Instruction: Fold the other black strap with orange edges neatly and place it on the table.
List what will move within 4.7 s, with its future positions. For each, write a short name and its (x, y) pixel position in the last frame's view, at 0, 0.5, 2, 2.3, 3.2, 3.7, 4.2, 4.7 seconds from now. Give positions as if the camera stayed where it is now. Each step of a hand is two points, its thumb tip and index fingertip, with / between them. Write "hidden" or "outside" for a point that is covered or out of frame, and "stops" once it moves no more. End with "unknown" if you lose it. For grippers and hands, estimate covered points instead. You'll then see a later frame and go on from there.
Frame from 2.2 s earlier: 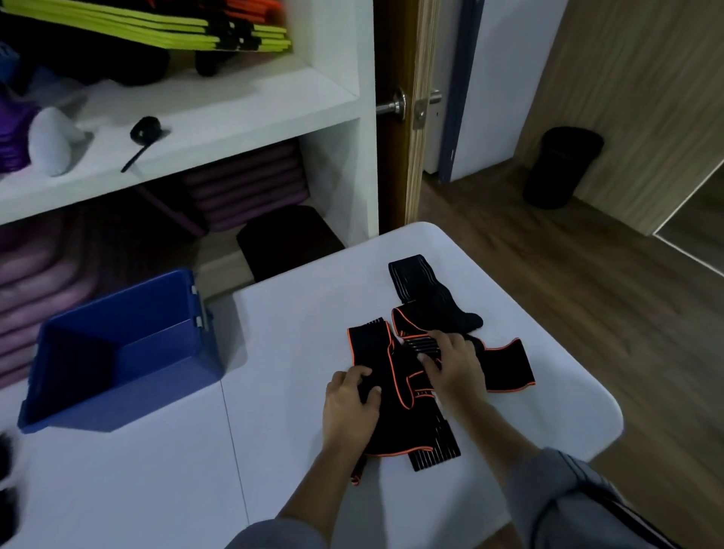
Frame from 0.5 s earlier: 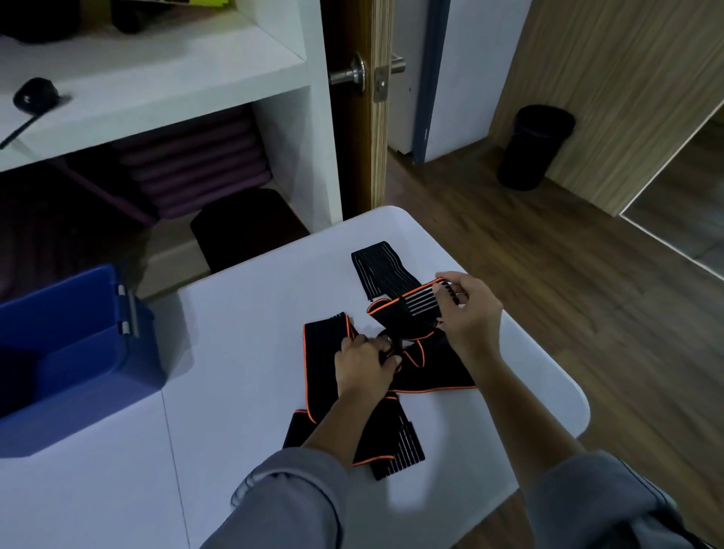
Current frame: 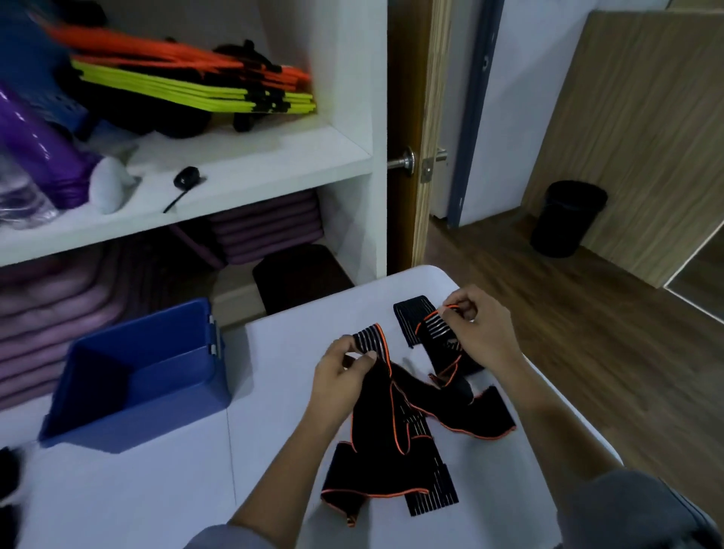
black strap with orange edges: (458, 402) (330, 413) outside outside outside outside (8, 525) (104, 528)
left hand: (372, 354)/(373, 359) (269, 312)/(245, 295) outside outside outside (4, 351)/(12, 354) (13, 403)/(32, 405) (114, 395)/(128, 396)
right hand: (443, 307)/(445, 306) (338, 247)/(343, 244) (27, 299)/(2, 269) (46, 328)/(20, 298) outside (27, 350)/(42, 324) (73, 388)/(84, 378) (155, 395)/(155, 384)

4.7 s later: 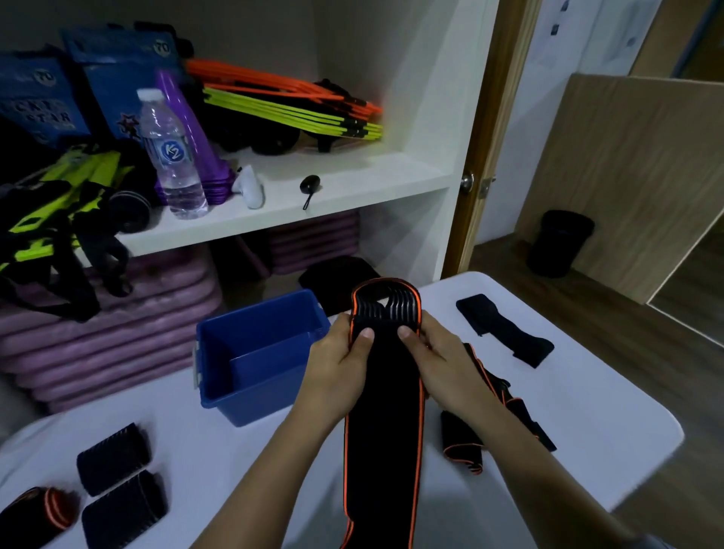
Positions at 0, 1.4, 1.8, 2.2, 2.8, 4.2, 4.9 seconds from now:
left hand: (368, 325)/(375, 328) (356, 400)/(359, 381) (363, 426)/(361, 401) (369, 462)/(369, 449) (364, 488)/(381, 472) (377, 482)/(378, 455) (377, 481)/(383, 473)
right hand: (400, 325)/(387, 321) (403, 401)/(407, 382) (409, 422)/(410, 404) (405, 466)/(405, 443) (396, 508)/(391, 472) (392, 486)/(389, 459) (394, 489)/(388, 479)

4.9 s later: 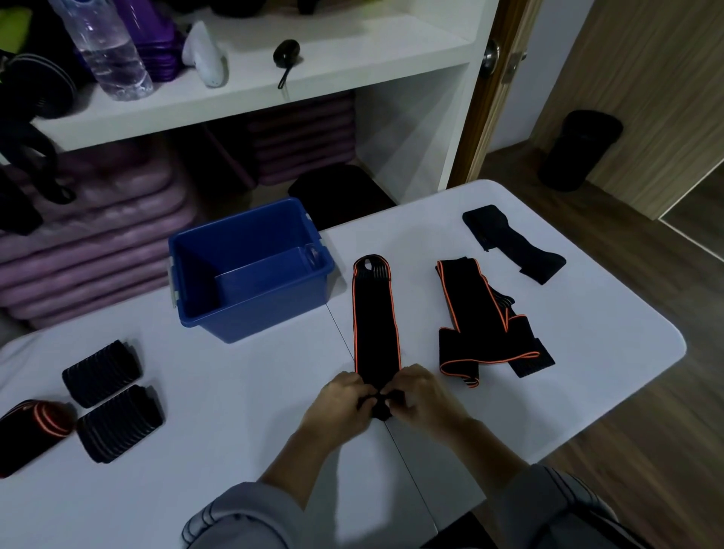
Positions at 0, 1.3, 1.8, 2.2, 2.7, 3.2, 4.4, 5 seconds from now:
black strap with orange edges: (376, 336) (373, 335) (366, 337) (369, 335) (369, 338) (363, 354) (22, 533) (11, 512)
left hand: (372, 395)/(378, 386) (371, 384)/(374, 366) (366, 365)/(352, 356) (373, 387)/(368, 351) (358, 373)/(359, 340) (353, 359)/(336, 340) outside (4, 536)/outside
right hand: (389, 402)/(383, 392) (396, 377)/(385, 365) (385, 355)/(392, 361) (382, 358)/(384, 355) (391, 371)/(382, 336) (373, 359)/(385, 336) (36, 538)/(35, 502) (32, 504)/(32, 466)

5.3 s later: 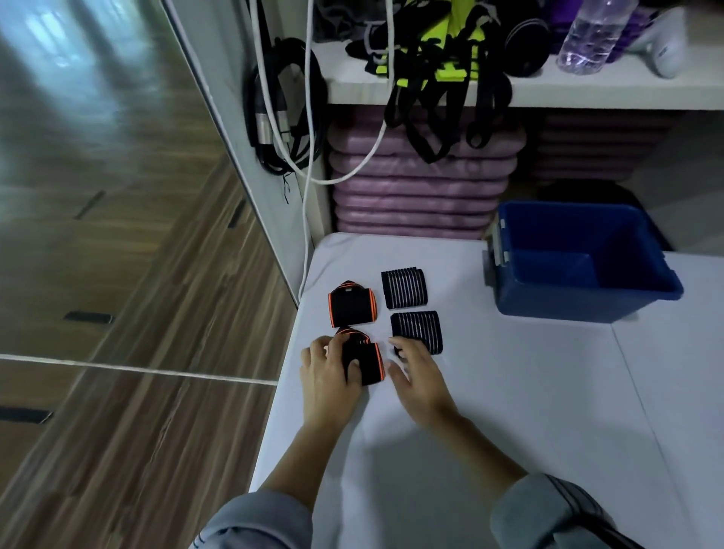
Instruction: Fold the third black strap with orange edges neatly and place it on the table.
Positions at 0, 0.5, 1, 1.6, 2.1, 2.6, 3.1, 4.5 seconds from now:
left hand: (350, 362)/(348, 339) (532, 413)/(528, 397) outside outside outside outside/(719, 400) outside outside
right hand: (389, 360)/(389, 338) (594, 427)/(585, 410) outside outside outside outside outside outside

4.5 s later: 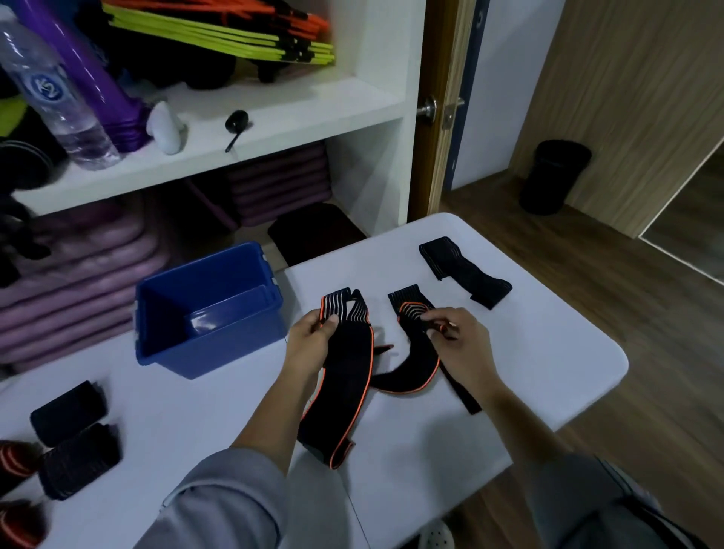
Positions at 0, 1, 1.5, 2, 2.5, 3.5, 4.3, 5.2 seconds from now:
black strap with orange edges: (343, 391) (313, 340) (306, 329) (294, 325) (290, 322) (269, 321) (272, 318) (279, 319)
left hand: (336, 319)/(344, 318) (278, 260)/(279, 252) (265, 248)/(260, 237) (275, 234)/(285, 233) (263, 244)/(285, 223) (240, 203)/(240, 190) (220, 184)/(220, 182) (239, 217)/(240, 230)
right hand: (435, 334)/(424, 320) (346, 235)/(333, 206) (302, 214)/(313, 197) (291, 203)/(284, 189) (297, 236)/(282, 183) (267, 201)/(248, 179) (254, 177)/(243, 156) (270, 227)/(260, 213)

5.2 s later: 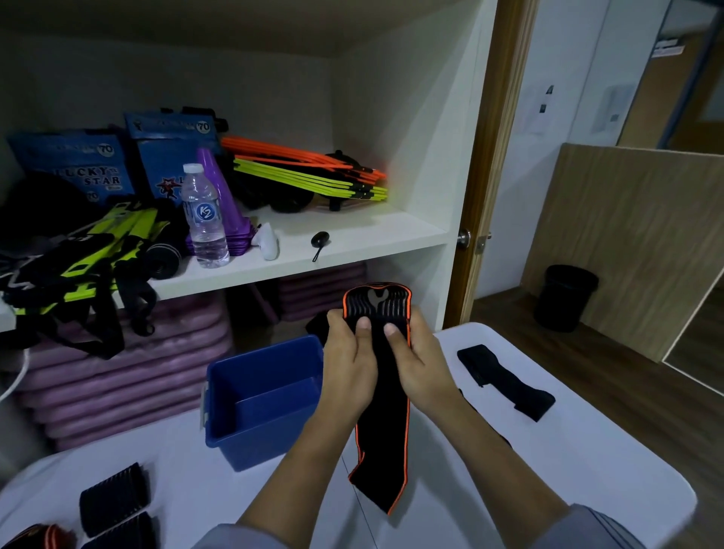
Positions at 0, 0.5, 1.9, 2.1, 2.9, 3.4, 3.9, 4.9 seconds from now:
black strap with orange edges: (384, 402) (392, 420) (391, 459) (392, 462) (390, 454) (390, 452) (391, 451) (392, 461)
left hand: (363, 314)/(364, 325) (371, 363)/(375, 365) (369, 395)/(370, 390) (368, 401)/(373, 394) (364, 446)/(366, 439) (388, 487)/(378, 490) (378, 487)/(375, 467) outside/(392, 530)
right hand: (386, 324)/(380, 313) (402, 347)/(391, 333) (402, 395)/(404, 387) (401, 402)/(399, 385) (417, 453)/(414, 440) (412, 485)/(416, 481) (411, 494)/(418, 497) outside/(406, 525)

